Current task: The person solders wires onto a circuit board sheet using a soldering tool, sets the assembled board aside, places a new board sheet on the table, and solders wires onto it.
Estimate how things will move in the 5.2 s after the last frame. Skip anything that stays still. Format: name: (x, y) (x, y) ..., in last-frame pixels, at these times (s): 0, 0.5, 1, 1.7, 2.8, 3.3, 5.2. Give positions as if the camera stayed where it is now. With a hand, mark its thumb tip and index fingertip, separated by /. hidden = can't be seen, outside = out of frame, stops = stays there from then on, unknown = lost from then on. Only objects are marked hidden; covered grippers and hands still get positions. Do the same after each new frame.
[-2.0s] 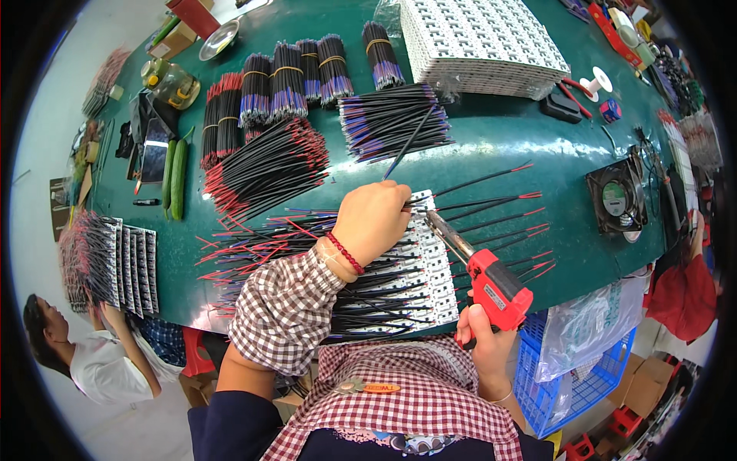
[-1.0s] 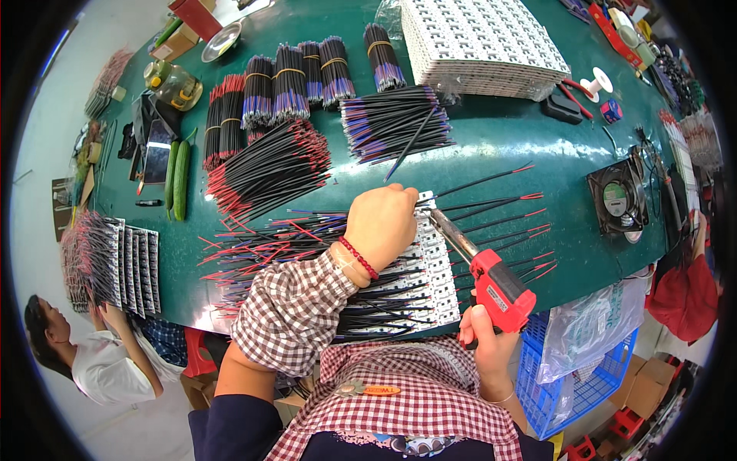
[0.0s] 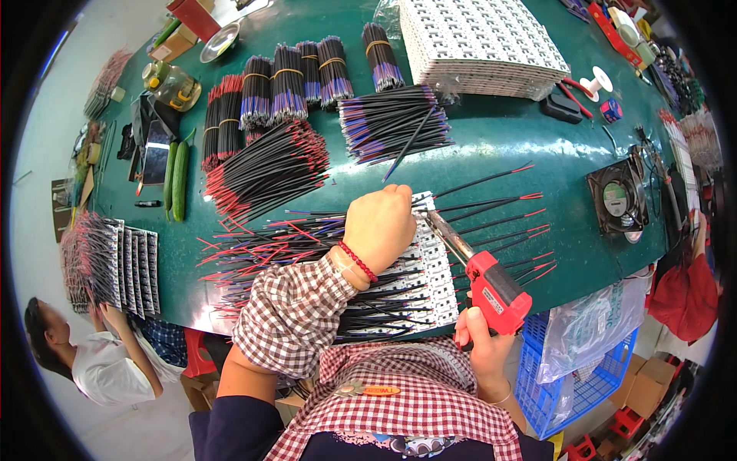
red soldering gun: (487, 282) (486, 285) (482, 288) (506, 296) (481, 301) (487, 301) (484, 308)
left hand: (403, 210)/(397, 209) (403, 212)/(396, 210) (407, 215)/(402, 213) (406, 216)/(398, 213) (408, 223)/(402, 222) (408, 221)/(403, 221) (408, 233)/(409, 230)
right hand: (471, 310)/(472, 295) (470, 312)/(471, 299) (470, 312)/(460, 325) (487, 322)/(488, 303) (467, 326)/(458, 335) (468, 329)/(467, 315) (466, 332)/(457, 340)

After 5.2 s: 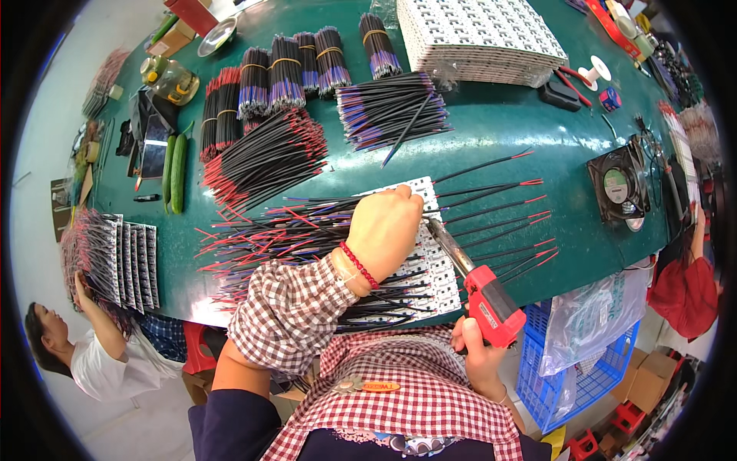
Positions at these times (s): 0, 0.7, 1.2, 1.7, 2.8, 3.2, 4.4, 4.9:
red soldering gun: (485, 295) (505, 302) (497, 305) (483, 304) (484, 307) (479, 309) (535, 302) (553, 307)
left hand: (406, 219)/(408, 216) (412, 217)/(405, 215) (410, 223)/(406, 221) (409, 222)/(405, 222) (409, 222)/(402, 222) (413, 227)/(408, 226) (415, 208)/(405, 193) (409, 124)/(407, 116)
right hand: (467, 320)/(458, 329) (483, 330)/(487, 308) (479, 333)/(480, 310) (469, 330)/(467, 315) (469, 334)/(471, 315) (464, 335)/(459, 339) (518, 325)/(515, 303) (535, 328)/(534, 308)

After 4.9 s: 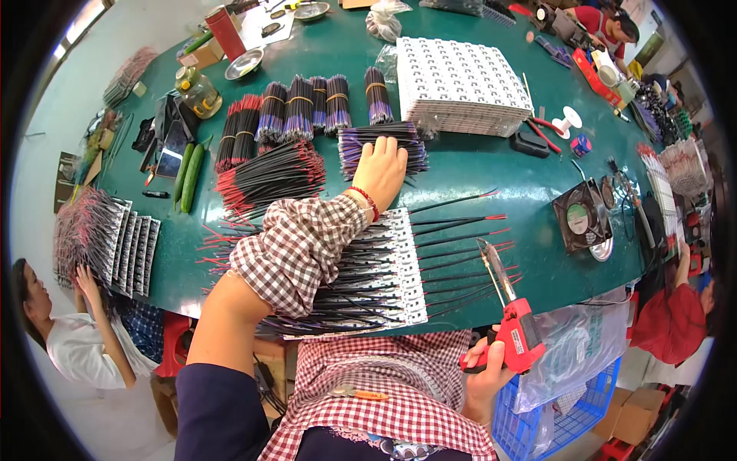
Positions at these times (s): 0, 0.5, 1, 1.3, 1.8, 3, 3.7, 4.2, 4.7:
red soldering gun: (516, 324) (522, 330) (520, 331) (508, 337) (460, 333) (451, 332) (448, 334) stops
handful of black wires with blue tips: (383, 136) (385, 133) (387, 145) (385, 240) (375, 253) (373, 256) stops
left hand: (396, 165)/(395, 158) (389, 143)/(389, 136) (397, 157)/(397, 154) (403, 248)/(399, 237) (391, 260)/(382, 250) (395, 267)/(381, 256) stops
right hand: (499, 343)/(498, 326) (504, 346)/(502, 330) (505, 347)/(501, 329) (495, 355)/(491, 338) (447, 353)/(437, 360) (435, 355)/(434, 343) (433, 354)/(426, 356) (441, 354)/(430, 360) (434, 359)/(429, 357)

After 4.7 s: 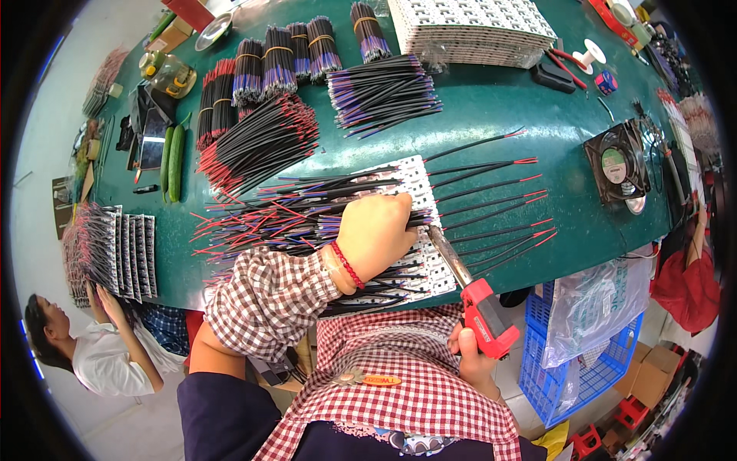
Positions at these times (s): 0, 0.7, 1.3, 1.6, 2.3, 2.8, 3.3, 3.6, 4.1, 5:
red soldering gun: (480, 305) (474, 305) (482, 310) (481, 307) (485, 304) (496, 314) (492, 321) (484, 313) stops
right hand: (463, 330)/(457, 326) (460, 328)/(454, 334) (463, 335)/(457, 339) (464, 331)/(456, 335) (467, 329)/(461, 330) (475, 339)/(477, 320) (472, 347)/(474, 326) (464, 339)/(465, 325) (463, 337)/(458, 341) (462, 338)/(456, 341)

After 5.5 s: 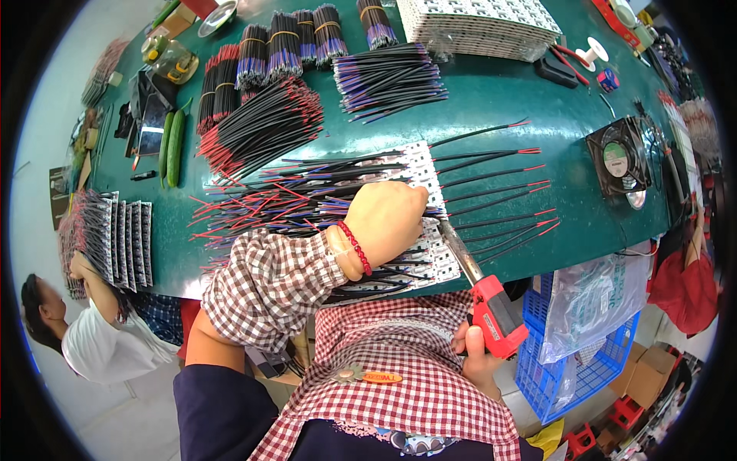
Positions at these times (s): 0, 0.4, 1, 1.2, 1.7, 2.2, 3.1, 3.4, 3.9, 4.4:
red soldering gun: (491, 304) (488, 307) (483, 307) (484, 306) (487, 308) (504, 323) (493, 322) (485, 317) (482, 316) (488, 322)
left hand: (414, 219)/(405, 210) (412, 219)/(408, 212) (417, 227)/(408, 217) (418, 229)/(410, 218) (418, 228)/(410, 217) (415, 220)/(407, 206) (418, 231)/(410, 220) (421, 233)/(406, 223) stops
right hand: (468, 330)/(469, 318) (471, 329)/(463, 336) (466, 331)/(459, 336) (465, 331)/(458, 335) (463, 335)/(464, 319) (481, 348)/(483, 322) (472, 346)/(474, 324) (463, 341)/(458, 339) (464, 339)/(455, 346) (468, 345)/(460, 344)

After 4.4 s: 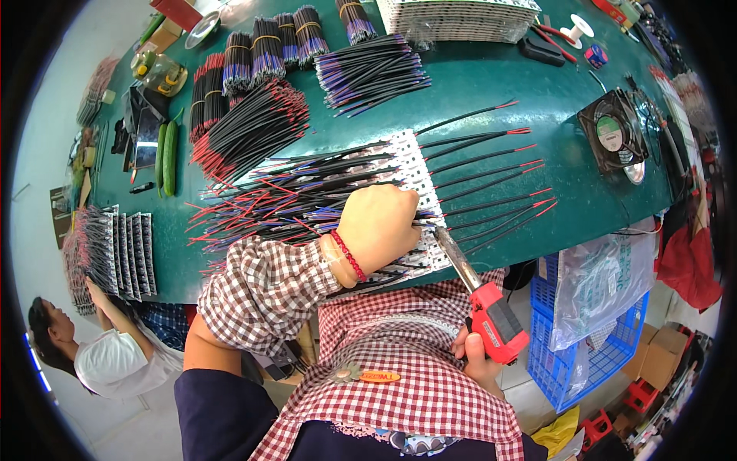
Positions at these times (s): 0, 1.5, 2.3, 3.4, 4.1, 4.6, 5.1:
red soldering gun: (489, 310) (494, 311) (502, 324) (484, 318) stops
handful of black wires with blue tips: (386, 216) (389, 218) (386, 218) (395, 227) stops
left hand: (412, 226)/(398, 217) (410, 228)/(404, 217) (413, 225)/(409, 211) (415, 236)/(407, 227) (415, 236)/(407, 226) (417, 242)/(406, 231) (417, 242)/(406, 231)
right hand: (470, 335)/(462, 334) (472, 338)/(476, 315) (483, 348)/(486, 324) (465, 341)/(457, 347) stops

